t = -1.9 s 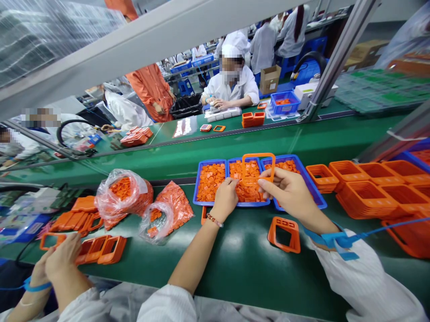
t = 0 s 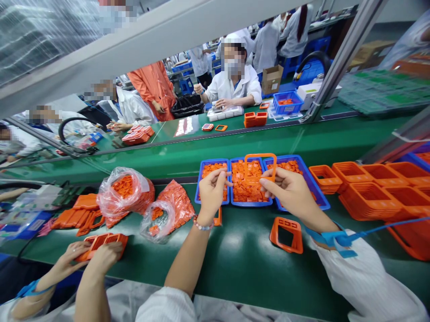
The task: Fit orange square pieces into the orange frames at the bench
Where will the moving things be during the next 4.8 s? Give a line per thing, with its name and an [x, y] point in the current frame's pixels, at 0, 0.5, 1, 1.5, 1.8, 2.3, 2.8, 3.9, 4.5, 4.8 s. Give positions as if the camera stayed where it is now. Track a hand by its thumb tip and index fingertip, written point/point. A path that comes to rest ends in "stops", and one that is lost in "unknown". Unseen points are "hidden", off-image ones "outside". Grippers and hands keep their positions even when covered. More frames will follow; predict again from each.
small orange square piece: [225, 174] [226, 175] [229, 177] [240, 183] [242, 182] stops
left hand: [226, 171]/[227, 170] [228, 174]/[228, 172] [232, 177]/[230, 175] [242, 184]/[241, 182] [244, 186]/[242, 182] stops
right hand: [258, 181]/[263, 182] [258, 180]/[262, 182] [256, 182]/[260, 182] [254, 182]/[257, 185] [258, 179]/[255, 186] [258, 179]/[253, 185] [257, 180]/[254, 188] [256, 180]/[249, 181] stops

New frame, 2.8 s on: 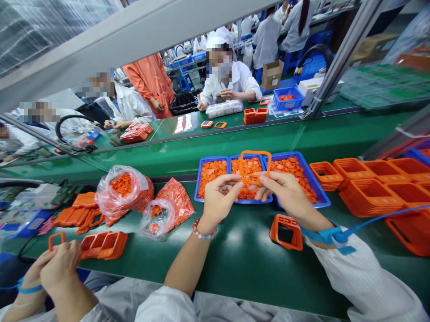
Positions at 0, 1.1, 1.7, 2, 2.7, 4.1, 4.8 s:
orange plastic frame: [255, 168] [254, 169] [254, 169] [254, 169] [252, 171] [248, 178] [249, 178]
small orange square piece: [242, 181] [242, 181] [243, 181] [243, 181] [250, 184] hidden hidden
left hand: [245, 184]/[242, 180] [246, 185]/[242, 177] [246, 186]/[243, 178] [245, 185]/[242, 178] [251, 190]/[249, 183] [242, 197]/[245, 184] [253, 193]/[255, 186]
right hand: [256, 177]/[254, 185] [256, 177]/[248, 178] [256, 177]/[249, 179] [255, 177]/[249, 178] [254, 178]/[250, 184] [248, 183]/[253, 196] [251, 184]/[253, 197]

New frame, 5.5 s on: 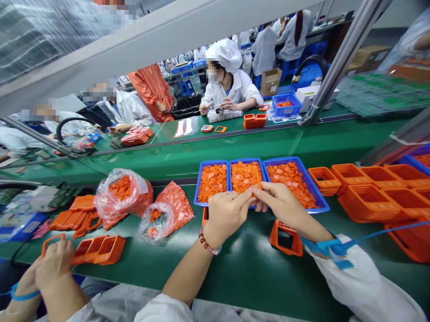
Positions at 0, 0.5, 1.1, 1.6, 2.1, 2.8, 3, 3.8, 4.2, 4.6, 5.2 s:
orange plastic frame: [249, 182] [251, 181] [252, 180] [254, 180] [253, 180] [253, 180] [254, 179] [254, 179] [253, 179] [253, 180] [254, 175]
small orange square piece: hidden hidden hidden hidden hidden hidden [219, 182] [215, 175] [215, 174] [216, 175] [237, 181]
left hand: [252, 198]/[252, 193] [251, 197]/[255, 190] [237, 189]/[235, 174] [217, 193]/[214, 191] [216, 193]/[214, 193] [216, 185]/[216, 186] [219, 184]/[219, 185] [217, 176]/[217, 175] [216, 175]/[213, 175] [217, 176]/[215, 177] [236, 185]/[238, 183]
right hand: [251, 189]/[253, 203] [252, 187]/[253, 200] [251, 193]/[255, 196] [252, 191]/[257, 195] [251, 192]/[256, 196] [252, 192]/[256, 195] [251, 191]/[256, 194] [252, 191]/[255, 194] [251, 191]/[255, 193] [252, 191]/[254, 194] [253, 182]/[254, 190]

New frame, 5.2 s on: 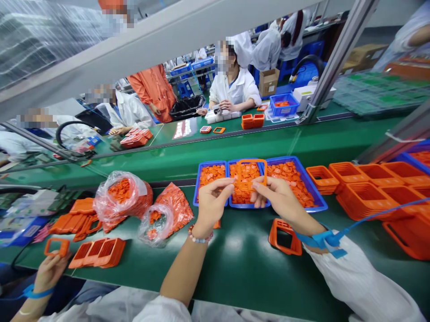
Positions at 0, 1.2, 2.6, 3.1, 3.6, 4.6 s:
orange plastic frame: [251, 175] [247, 182] [248, 187] [248, 186] [247, 186] [227, 252]
left hand: [234, 185]/[235, 183] [240, 185]/[235, 182] [235, 189]/[234, 192] [241, 192]/[239, 207] [241, 192]/[239, 207] [162, 223]/[160, 233]
right hand: [250, 182]/[251, 190] [245, 192]/[240, 195] [253, 190]/[244, 211] [244, 198]/[250, 216] [245, 198]/[249, 210] [231, 262]/[221, 246]

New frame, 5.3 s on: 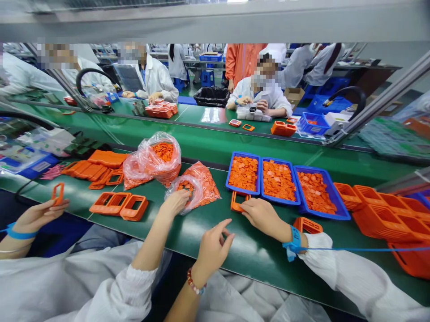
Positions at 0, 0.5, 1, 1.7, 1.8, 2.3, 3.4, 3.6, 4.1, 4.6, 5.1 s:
orange plastic frame: [240, 201] [241, 199] [276, 190] stops
orange plastic frame: [308, 229] [308, 229] [308, 229] [331, 208] [322, 198] [294, 178] [291, 166] [293, 166] [294, 164] [288, 161] [288, 161]
left hand: [196, 192]/[189, 198] [231, 230]/[231, 218] [254, 220]/[255, 212] [304, 217]/[307, 190] [314, 212]/[316, 183] [300, 182]/[298, 181] [298, 170]/[293, 177] [299, 169]/[295, 176] [299, 168]/[294, 174] [293, 163]/[285, 167] [291, 164]/[284, 168]
right hand: [243, 211]/[241, 212] [245, 210]/[242, 205] [314, 222]/[309, 209] [326, 212]/[323, 190] [325, 200]/[319, 183] [310, 181]/[307, 179] [309, 178]/[302, 180] [302, 180]/[297, 181] [302, 179]/[304, 174] [287, 186]/[283, 186] [287, 190]/[282, 190]

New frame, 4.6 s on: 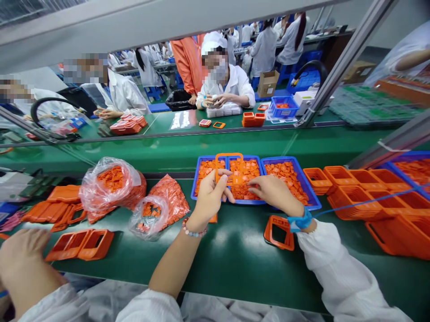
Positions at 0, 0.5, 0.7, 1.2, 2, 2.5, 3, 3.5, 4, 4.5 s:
orange plastic frame: [229, 169] [230, 169] [230, 169] [229, 170] [238, 175] [237, 175] [237, 172] [240, 171] [242, 172] [238, 174]
small orange square piece: hidden hidden hidden [247, 180] [247, 181] [245, 184] [240, 185] hidden hidden hidden
left hand: [230, 173]/[231, 175] [230, 174]/[232, 176] [231, 174]/[232, 175] [229, 173]/[229, 174] [237, 177]/[238, 177] [236, 175]/[238, 177] [238, 177]/[240, 175] [242, 180]/[244, 178] [241, 183]/[244, 177] [239, 179]/[240, 179]
right hand: [250, 188]/[248, 188] [255, 190]/[251, 191] [253, 191]/[251, 191] [250, 185]/[243, 181] [249, 184]/[245, 181] [247, 186]/[243, 185] [239, 185]/[240, 193] [242, 185]/[242, 194] [244, 185]/[242, 194] [244, 188]/[238, 185]

